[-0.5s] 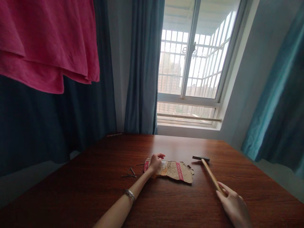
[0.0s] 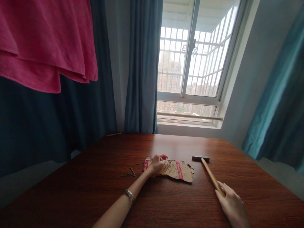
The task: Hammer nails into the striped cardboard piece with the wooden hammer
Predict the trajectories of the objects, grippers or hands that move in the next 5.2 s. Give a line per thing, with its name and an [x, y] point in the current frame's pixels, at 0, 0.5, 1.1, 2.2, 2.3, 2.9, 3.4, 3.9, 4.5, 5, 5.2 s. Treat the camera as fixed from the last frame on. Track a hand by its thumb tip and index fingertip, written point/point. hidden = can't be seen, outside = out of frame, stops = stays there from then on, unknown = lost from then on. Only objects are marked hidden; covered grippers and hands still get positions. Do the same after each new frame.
wooden-handled hammer: [212, 177] [212, 178] [214, 181] [214, 181] [214, 181] [214, 181] [214, 181] [213, 178] [192, 168] [186, 166] [186, 169]
right hand: [219, 191]/[218, 183] [218, 193]/[216, 187] [174, 172]/[174, 162] [171, 173]/[172, 161] [171, 173]/[172, 162] [171, 173]/[172, 161] [184, 166]/[184, 159] [216, 186]/[217, 189] [201, 178]/[196, 174] [192, 177]/[188, 174] [192, 178]/[187, 175]

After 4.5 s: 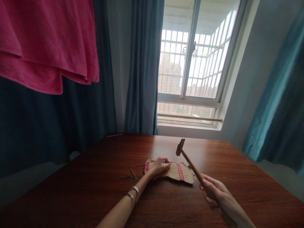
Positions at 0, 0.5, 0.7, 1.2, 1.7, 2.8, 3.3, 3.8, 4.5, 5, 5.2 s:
wooden-handled hammer: [194, 170] [188, 168] [187, 171] [182, 172] [200, 170] [217, 180] [217, 180] [217, 180] [217, 181] [219, 184] [219, 184]
metal nail: [129, 176] [129, 176] [129, 176] [129, 176] [129, 176] [129, 176] [129, 175] [129, 174] [143, 157] [173, 176] [176, 177]
left hand: [169, 164]/[170, 164] [169, 164]/[169, 164] [169, 164]/[169, 164] [169, 164]/[169, 164] [166, 163]/[170, 156] [161, 158]/[166, 155] [139, 158]/[140, 159] [127, 172]/[128, 172] [143, 158]/[144, 159] [175, 177]/[174, 178] [177, 180]/[176, 182]
right hand: [202, 180]/[197, 176] [193, 179]/[189, 176] [193, 180]/[188, 177] [189, 184]/[185, 181] [204, 182]/[203, 175] [225, 197]/[221, 191] [224, 197]/[221, 192] [224, 198]/[221, 193] [218, 189]/[216, 182] [176, 179]/[172, 177] [178, 179]/[175, 179]

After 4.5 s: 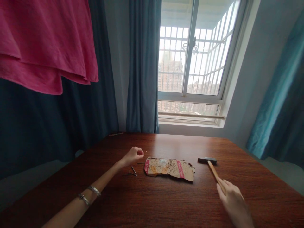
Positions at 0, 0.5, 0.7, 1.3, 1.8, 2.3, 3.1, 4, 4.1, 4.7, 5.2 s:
wooden-handled hammer: [218, 179] [219, 181] [219, 181] [219, 181] [219, 181] [219, 181] [219, 181] [219, 181] [219, 181] [218, 176] [190, 169]
metal nail: [143, 155] [172, 173] [175, 174] [178, 164] [174, 160] stops
left hand: [143, 156]/[144, 157] [174, 174]/[173, 176] [176, 178]/[175, 179] [169, 166]/[171, 164] [167, 161]/[172, 151] [168, 161]/[171, 150] [173, 161]/[173, 160] stops
right hand: [218, 186]/[216, 180] [174, 177]/[171, 174] [176, 177]/[174, 177] [179, 165]/[177, 165] [175, 159]/[174, 158] [174, 159]/[174, 159] [175, 161]/[172, 163] [197, 170]/[196, 164] [210, 181]/[212, 174] [226, 190]/[223, 188] [202, 187]/[198, 178]

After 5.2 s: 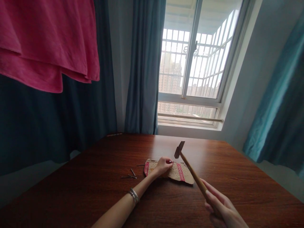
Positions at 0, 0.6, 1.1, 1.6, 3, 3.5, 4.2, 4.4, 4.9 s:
wooden-handled hammer: [193, 173] [189, 174] [188, 175] [189, 173] [203, 177] [215, 182] stops
left hand: [173, 164]/[173, 165] [172, 164]/[173, 166] [172, 165]/[172, 167] [172, 165]/[172, 167] [166, 159]/[170, 155] [163, 159]/[168, 155] [161, 152]/[164, 153] [150, 155]/[152, 156] [139, 167]/[141, 166]
right hand: [205, 191]/[200, 181] [199, 189]/[196, 181] [199, 190]/[194, 181] [199, 189]/[194, 180] [208, 192]/[209, 185] [222, 198]/[221, 192] [223, 201]/[221, 195] stops

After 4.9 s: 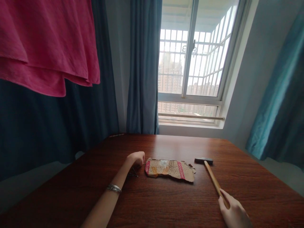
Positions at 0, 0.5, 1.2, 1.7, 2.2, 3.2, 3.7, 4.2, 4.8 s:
metal nail: [143, 163] [144, 157] [173, 160] [172, 159] [175, 158] [175, 162] stops
left hand: [140, 165]/[142, 165] [143, 158]/[144, 158] [173, 161]/[172, 162] [172, 160]/[173, 161] [170, 157]/[171, 154] [174, 162]/[174, 158] [175, 163]/[175, 162] stops
right hand: [222, 197]/[221, 191] [221, 196]/[221, 191] [178, 162]/[175, 160] [173, 161]/[172, 161] [177, 156]/[176, 156] [175, 163]/[173, 164] [175, 163]/[173, 164] [185, 160]/[182, 157] [223, 193]/[231, 191]

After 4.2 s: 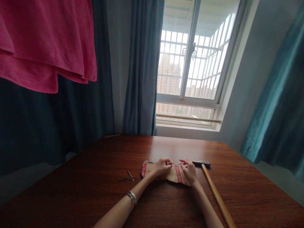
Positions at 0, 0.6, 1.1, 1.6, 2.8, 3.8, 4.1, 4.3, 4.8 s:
wooden-handled hammer: [213, 186] [213, 186] [213, 186] [210, 183] [184, 176] stops
right hand: [183, 164]/[179, 161] [221, 199]/[229, 197] [217, 204]/[218, 202] [216, 197]/[216, 201] [195, 197]/[190, 187] stops

